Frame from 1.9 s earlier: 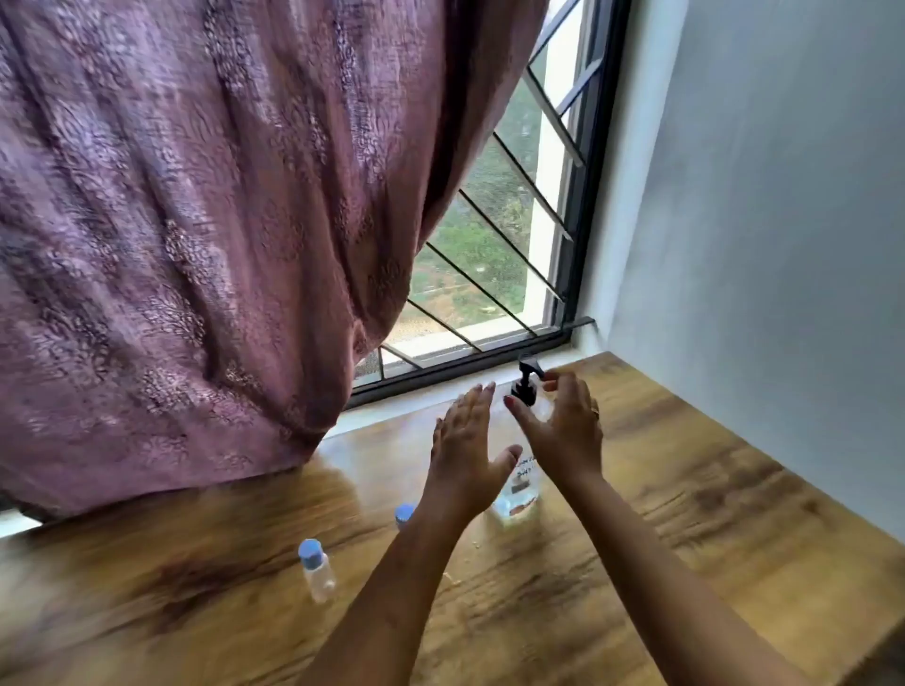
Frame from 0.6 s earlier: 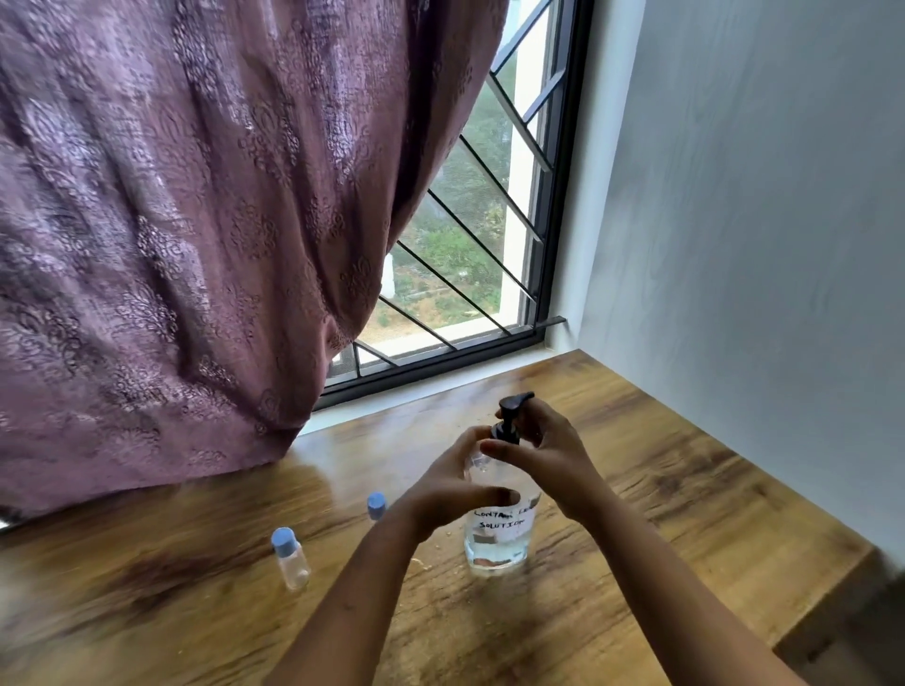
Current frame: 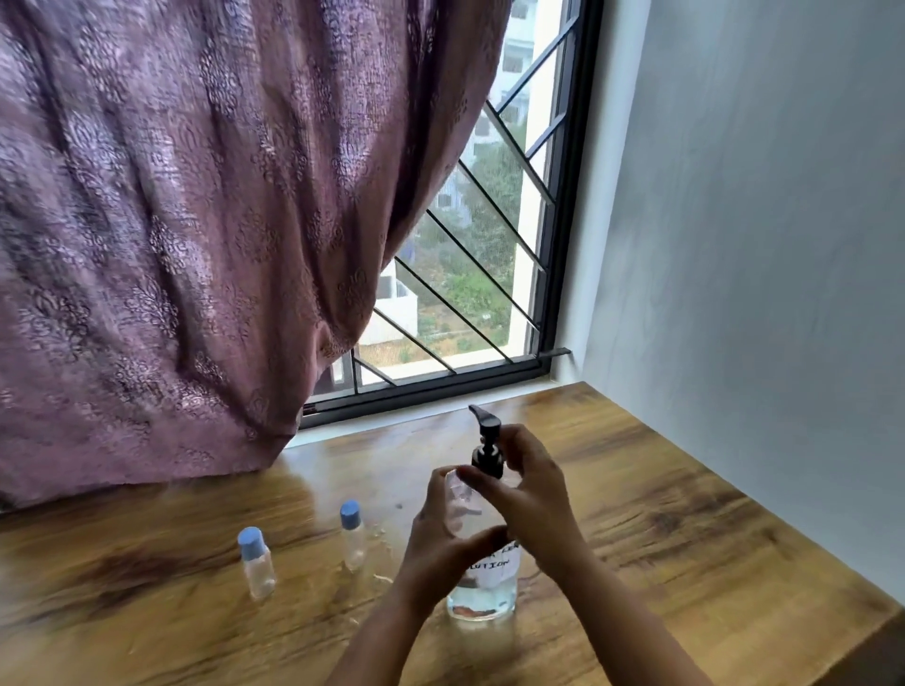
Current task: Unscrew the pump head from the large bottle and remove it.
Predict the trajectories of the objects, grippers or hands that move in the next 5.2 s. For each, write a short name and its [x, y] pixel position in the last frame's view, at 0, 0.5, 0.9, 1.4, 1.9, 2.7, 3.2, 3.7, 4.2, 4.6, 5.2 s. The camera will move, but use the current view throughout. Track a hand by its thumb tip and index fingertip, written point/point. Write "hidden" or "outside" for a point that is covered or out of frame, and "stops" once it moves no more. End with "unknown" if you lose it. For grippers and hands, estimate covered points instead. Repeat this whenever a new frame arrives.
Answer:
large clear labelled bottle: [484, 552] [484, 556] [474, 591] [480, 569] [479, 565] [478, 558] [480, 554] [478, 550] [479, 555] [480, 574] [478, 567]
black pump head with tube: [488, 446] [490, 471] [481, 504] [488, 476] [485, 479] [486, 490] [488, 488] [487, 492] [556, 432] [668, 355] [706, 568]
left hand: [520, 533]/[474, 471] [519, 551]/[477, 478] [511, 602]/[459, 515] [512, 578]/[465, 506] [515, 584]/[462, 505] [510, 570]/[461, 502] [515, 576]/[457, 501] [513, 578]/[444, 502] [510, 583]/[435, 502] [513, 599]/[447, 511] [475, 588]/[433, 519]
right hand: [457, 470]/[481, 449] [466, 489]/[481, 458] [463, 506]/[463, 499] [470, 482]/[481, 460] [484, 474]/[474, 461] [457, 484]/[474, 459] [461, 486]/[461, 466] [459, 492]/[465, 454] [533, 401]/[527, 363] [613, 304]/[607, 250] [623, 463]/[678, 450]

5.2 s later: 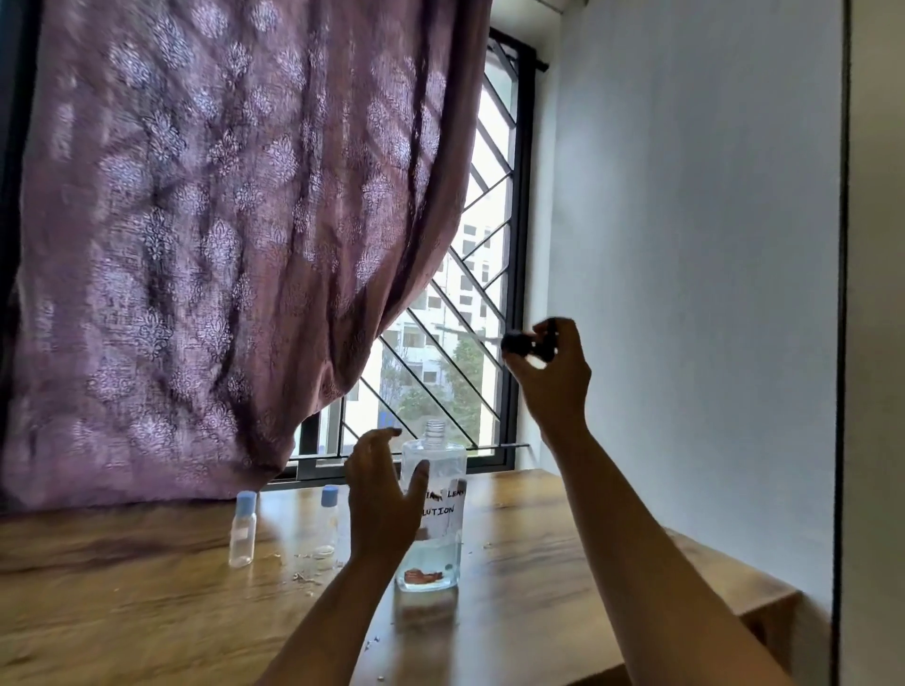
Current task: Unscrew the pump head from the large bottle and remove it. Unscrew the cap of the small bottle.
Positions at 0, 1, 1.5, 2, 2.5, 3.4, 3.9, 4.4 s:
black pump head with tube: [526, 344] [486, 550] stops
small clear bottle: [327, 533] [327, 533] [327, 533] [326, 545] [324, 558] [316, 560] stops
small blue cap: [330, 496] [330, 496] [330, 496] [324, 495] [330, 513] [317, 516] stops
left hand: [425, 458]/[400, 435] [351, 520]/[350, 498] [271, 530]/[280, 508] [296, 526]/[296, 500] [339, 557]/[324, 551] [330, 565]/[324, 553] stops
right hand: [505, 345]/[530, 335] [505, 505]/[520, 487] [338, 496]/[337, 469] [310, 499]/[310, 488] [307, 514]/[318, 504] [300, 518]/[313, 507] [296, 520]/[299, 514] [293, 522]/[306, 504]

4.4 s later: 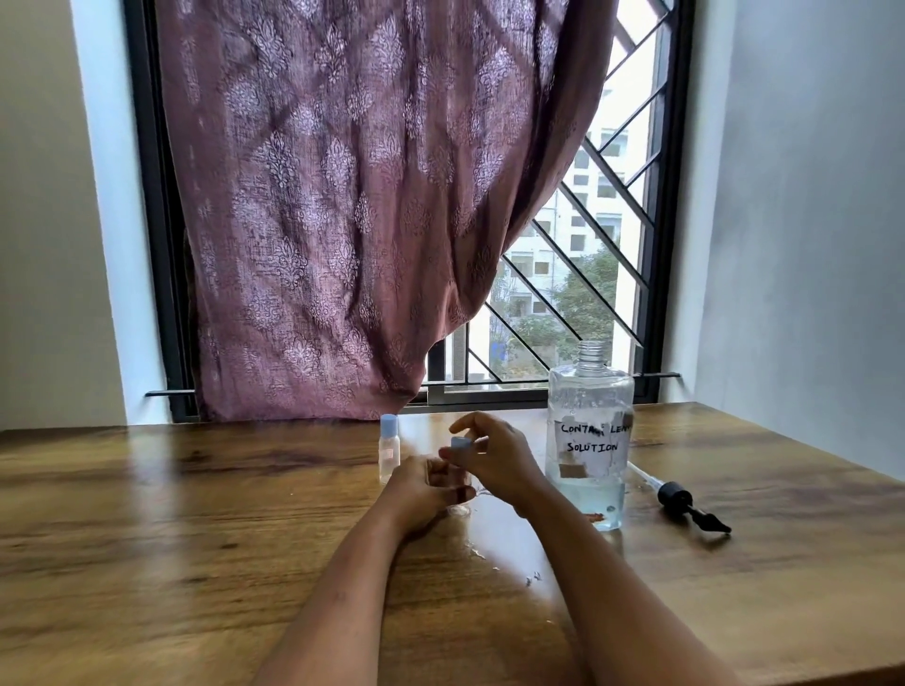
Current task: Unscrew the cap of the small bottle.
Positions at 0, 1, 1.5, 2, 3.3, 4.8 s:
small blue cap: [460, 444] [460, 444] [460, 444] [462, 442] [463, 436] [412, 446]
left hand: [480, 496]/[469, 483] [474, 492]/[470, 484] [474, 493]/[474, 480] [473, 492]/[467, 485] [480, 493]/[474, 481] [422, 446]/[414, 460]
right hand: [438, 449]/[448, 431] [432, 450]/[446, 430] [447, 456]/[441, 433] [460, 454]/[440, 436] [449, 450]/[451, 417] [442, 503]/[460, 483]

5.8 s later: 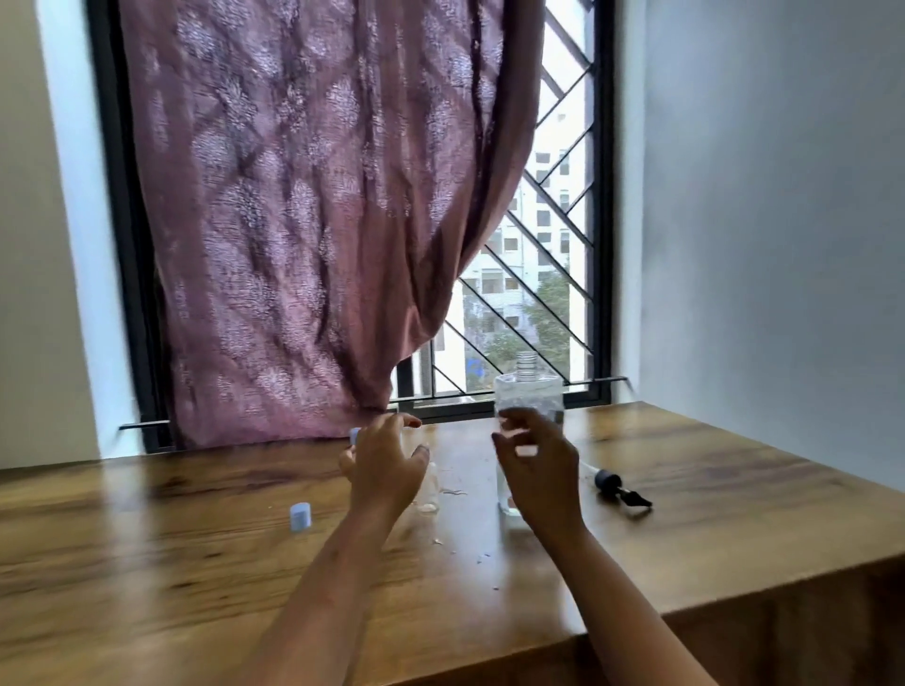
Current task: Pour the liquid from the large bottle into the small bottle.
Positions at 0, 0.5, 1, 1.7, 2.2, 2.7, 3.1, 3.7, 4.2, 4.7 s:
large clear labelled bottle: [529, 436] [517, 437] [514, 426] [510, 446] [509, 438] [505, 432] stops
left hand: [425, 445]/[416, 426] [446, 475]/[416, 427] [432, 492]/[418, 467] [432, 476]/[418, 461] [433, 471]/[419, 460] stops
right hand: [496, 436]/[501, 412] [481, 436]/[547, 370] [487, 458]/[500, 379] [513, 476]/[469, 418] [514, 466]/[468, 410] [511, 455]/[462, 405] [515, 448]/[465, 402] [515, 444]/[462, 401] stops

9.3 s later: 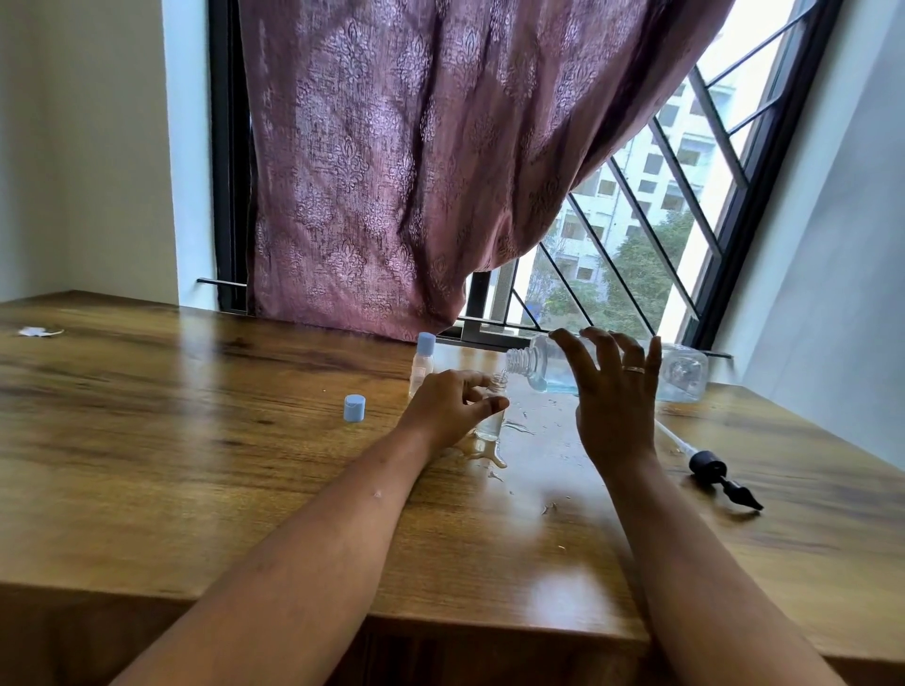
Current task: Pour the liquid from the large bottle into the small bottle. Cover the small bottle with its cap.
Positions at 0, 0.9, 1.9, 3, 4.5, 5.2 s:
small blue cap: [353, 409] [353, 409] [353, 409] [494, 361] [502, 375] [501, 377]
left hand: [509, 397]/[492, 374] [508, 398]/[492, 375] [475, 362]/[469, 353] [488, 342]/[471, 320] [505, 403]/[493, 380] [506, 404]/[499, 387]
right hand: [618, 392]/[567, 328] [614, 394]/[565, 326] [585, 351]/[682, 298] [481, 367]/[481, 335] [501, 376]/[487, 356] [487, 395]/[509, 348]

